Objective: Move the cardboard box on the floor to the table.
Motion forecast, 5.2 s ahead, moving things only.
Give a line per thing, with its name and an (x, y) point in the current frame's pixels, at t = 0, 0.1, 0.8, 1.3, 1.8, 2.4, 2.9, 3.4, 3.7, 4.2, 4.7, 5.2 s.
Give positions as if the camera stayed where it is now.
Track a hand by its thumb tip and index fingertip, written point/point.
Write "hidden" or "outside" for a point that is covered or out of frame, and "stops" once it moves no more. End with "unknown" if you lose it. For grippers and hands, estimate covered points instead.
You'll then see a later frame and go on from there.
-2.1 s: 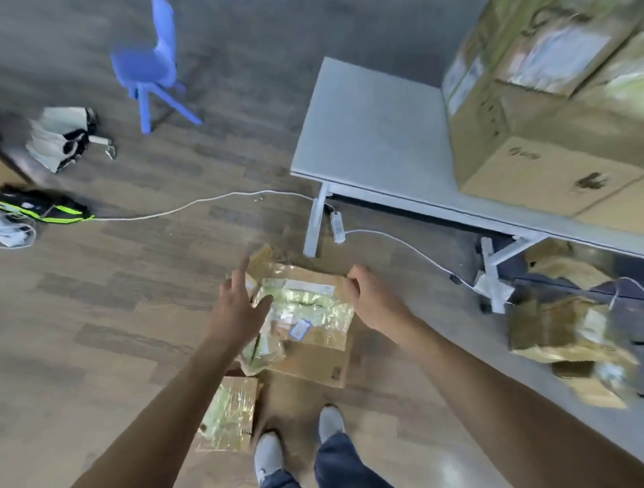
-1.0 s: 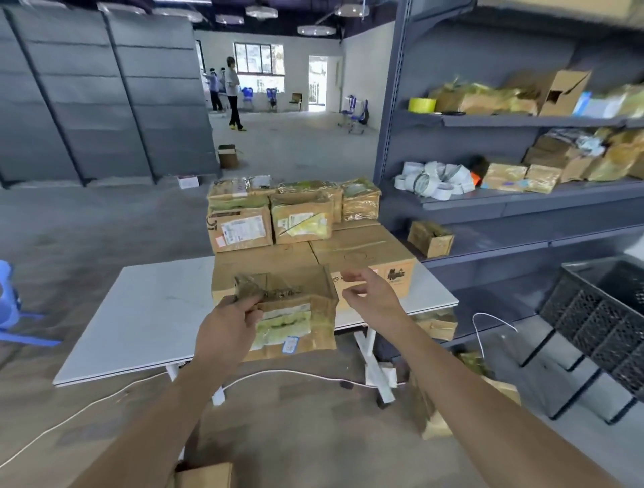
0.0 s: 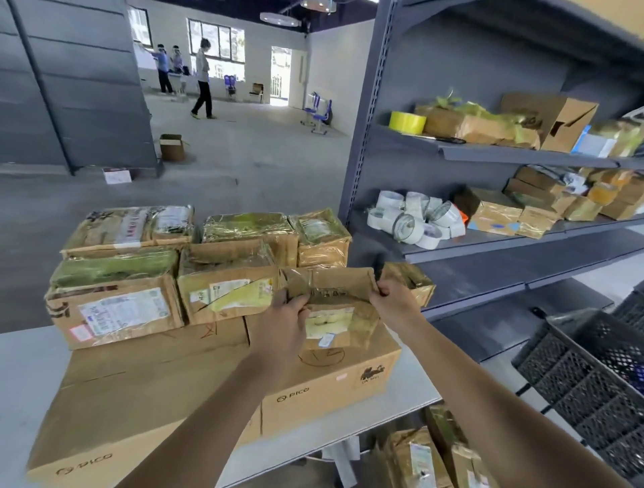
crumpled cardboard box with yellow tape and small blue sticker: (332, 308) (334, 301) (308, 311) (196, 331) (151, 336) (110, 339) (119, 338) (115, 337) (106, 341) stops
left hand: (304, 305)/(305, 290) (310, 298)/(311, 287) (273, 284)/(263, 280) (137, 317)/(143, 322) (89, 329)/(94, 312) (34, 335)/(47, 333) (44, 333)/(54, 334) (16, 334)/(16, 334) outside outside unknown
right hand: (371, 292)/(371, 299) (372, 282)/(369, 281) (328, 264)/(334, 268) (237, 285)/(240, 293) (201, 300)/(205, 306) (158, 308)/(161, 315) (165, 307)/(169, 306) (164, 307)/(170, 326) (152, 334)/(162, 351) outside outside outside

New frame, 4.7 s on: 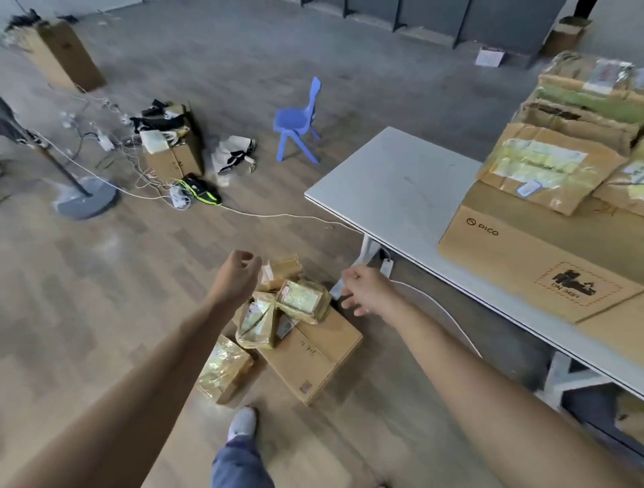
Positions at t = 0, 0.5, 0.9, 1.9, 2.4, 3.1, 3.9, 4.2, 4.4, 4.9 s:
taped cardboard box with torn barcode label: (258, 321) (258, 321) (258, 321) (278, 356) (301, 294) (485, 244) outside outside outside outside
left hand: (256, 260)/(249, 271) (226, 305)/(227, 312) (243, 327)/(240, 324) (257, 321)/(256, 317) (267, 251)/(271, 251) (456, 194)/(437, 189) outside outside outside/(631, 154) (636, 178)/(641, 145)
right hand: (342, 273)/(340, 280) (272, 305)/(274, 308) (272, 334)/(277, 336) (294, 345)/(305, 337) (319, 287)/(328, 273) (592, 229)/(583, 222) outside outside outside outside

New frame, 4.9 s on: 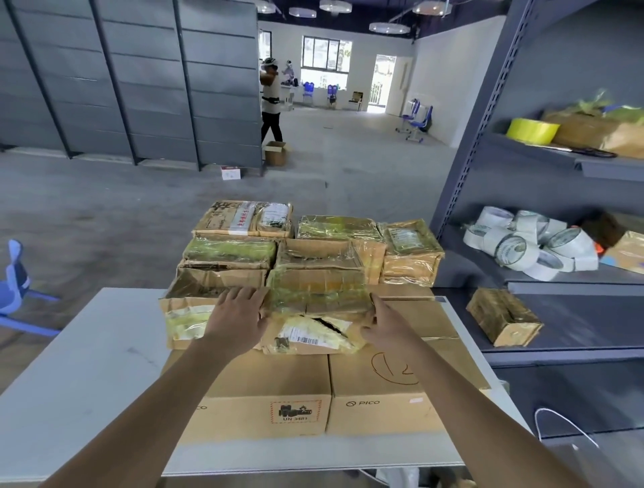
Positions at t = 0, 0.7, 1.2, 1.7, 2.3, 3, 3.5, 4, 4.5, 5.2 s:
left hand: (271, 313)/(266, 283) (257, 376)/(249, 340) outside/(136, 452) unknown
right hand: (361, 328)/(364, 299) (363, 356)/(361, 342) (298, 432)/(302, 387) outside outside outside outside outside outside outside

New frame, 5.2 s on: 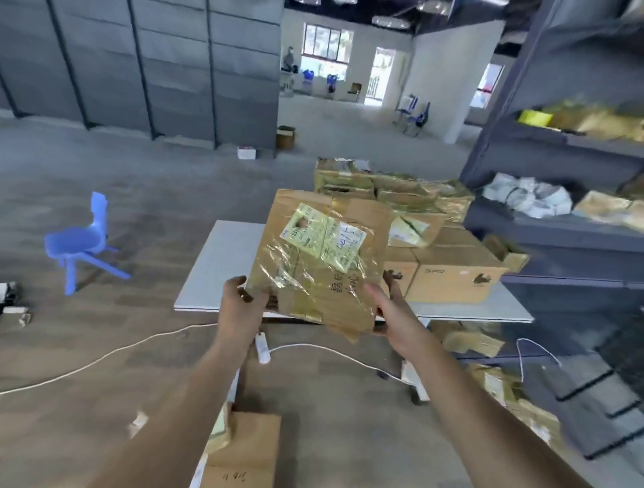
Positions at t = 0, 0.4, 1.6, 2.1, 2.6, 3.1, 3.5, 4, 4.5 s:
square cardboard box with yellow-green label and handwriting: (322, 260) (448, 246) (507, 226) (484, 229) (473, 237) (456, 232) (454, 229) (452, 226) (451, 225)
left hand: (264, 289)/(252, 281) (410, 249)/(395, 271) (503, 203)/(474, 215) (481, 202)/(461, 218) (474, 216)/(462, 208) (476, 220)/(453, 212) (459, 234)/(453, 211) (453, 230)/(454, 209) (452, 205)/(441, 198)
right hand: (362, 281)/(375, 267) (507, 272)/(495, 266) (553, 210)/(558, 215) (519, 214)/(521, 218) (504, 219)/(510, 226) (495, 218)/(494, 227) (493, 215)/(493, 223) (493, 213)/(490, 215) (482, 212)/(481, 208)

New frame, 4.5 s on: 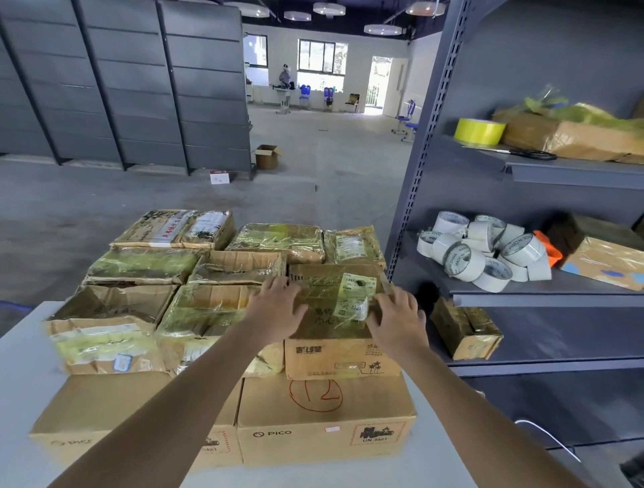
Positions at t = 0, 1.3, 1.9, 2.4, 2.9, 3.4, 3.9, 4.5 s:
left hand: (308, 303)/(301, 284) (320, 320)/(307, 293) (317, 345)/(308, 299) (267, 352)/(262, 320) outside/(141, 440) outside outside outside
right hand: (370, 309)/(376, 297) (364, 305)/(370, 295) (379, 310)/(384, 303) (346, 341)/(352, 323) (250, 450)/(263, 409) outside outside outside

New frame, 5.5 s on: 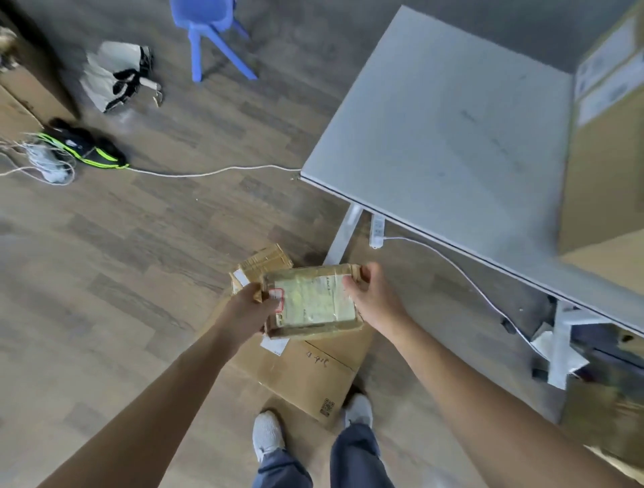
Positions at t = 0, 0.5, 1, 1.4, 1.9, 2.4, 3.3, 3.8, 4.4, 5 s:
small taped cardboard box with red-edged sticker: (313, 301) (423, 273) outside outside outside outside outside outside outside hidden
left hand: (275, 299)/(275, 292) (364, 248)/(325, 207) outside outside outside outside outside outside (427, 258)/(422, 233) (286, 309)/(285, 287)
right hand: (343, 276)/(353, 276) (537, 222)/(558, 190) outside outside outside outside outside outside (520, 302)/(511, 286) (327, 313)/(331, 299)

